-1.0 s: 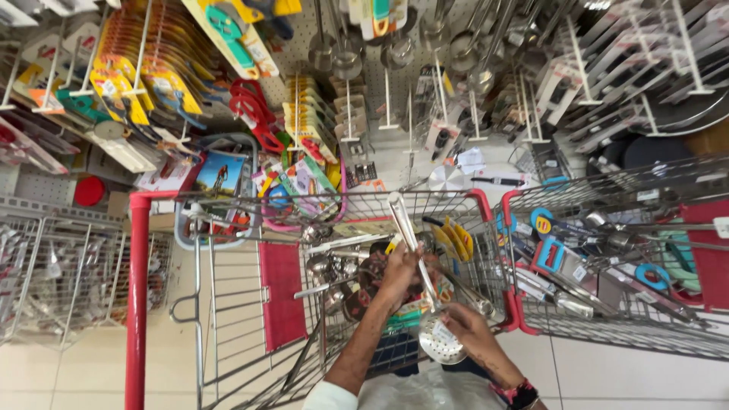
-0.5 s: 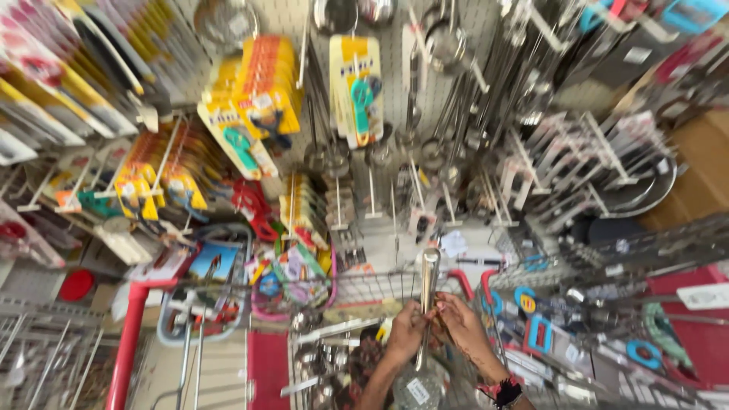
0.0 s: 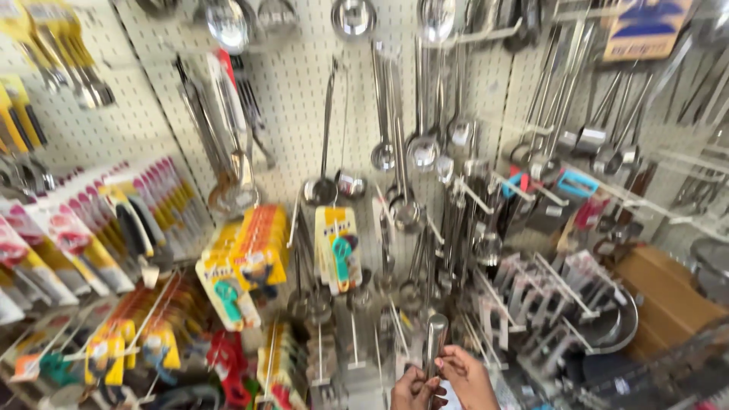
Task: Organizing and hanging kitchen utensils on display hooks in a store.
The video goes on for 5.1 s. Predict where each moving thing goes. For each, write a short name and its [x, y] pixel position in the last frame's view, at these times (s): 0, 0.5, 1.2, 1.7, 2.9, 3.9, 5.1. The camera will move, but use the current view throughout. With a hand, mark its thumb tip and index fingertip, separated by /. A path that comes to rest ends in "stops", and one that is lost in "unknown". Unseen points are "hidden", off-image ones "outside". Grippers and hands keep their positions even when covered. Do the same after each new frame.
steel perforated skimmer: [431, 382] [403, 283] [251, 166] [192, 161] [198, 153] [205, 147] hidden
left hand: [435, 377]/[429, 382] [407, 269]/[404, 272] [249, 147]/[252, 152] [183, 134]/[176, 133] [197, 127]/[192, 129] [200, 163]/[200, 136] [309, 388]/[287, 365]
right hand: [439, 363]/[440, 354] [412, 259]/[412, 252] [243, 132]/[248, 96] [179, 120]/[175, 88] [198, 118]/[193, 91] [224, 171]/[203, 136] [332, 339]/[327, 318]

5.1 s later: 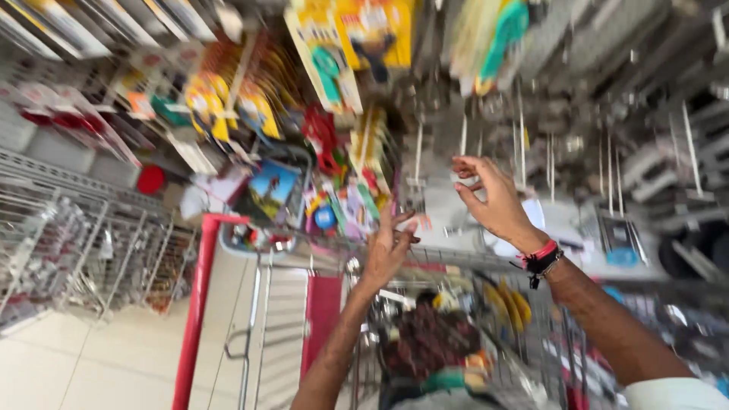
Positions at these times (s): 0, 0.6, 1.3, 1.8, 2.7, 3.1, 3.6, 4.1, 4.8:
dark red patterned cloth: [427, 339] [451, 346] [430, 338] [444, 342] [450, 332] [452, 351] [430, 336] [419, 307] [429, 325]
long-handled steel skimmer: hidden hidden [495, 347] [499, 361] [481, 384] [487, 375] [467, 377] [478, 382] [484, 389]
left hand: [412, 227]/[390, 193] [453, 332]/[443, 314] [446, 358]/[445, 325] [445, 337]/[441, 335] [438, 278]/[431, 281] [487, 325]/[462, 301] [466, 290]/[446, 281] [479, 298]/[472, 283] [482, 293]/[467, 281]
right hand: [457, 186]/[457, 156] [502, 352]/[505, 322] [516, 382]/[517, 369] [503, 360]/[500, 364] outside [485, 387]/[485, 362] [470, 405]/[472, 367] outside/[482, 375] [492, 379]/[488, 405]

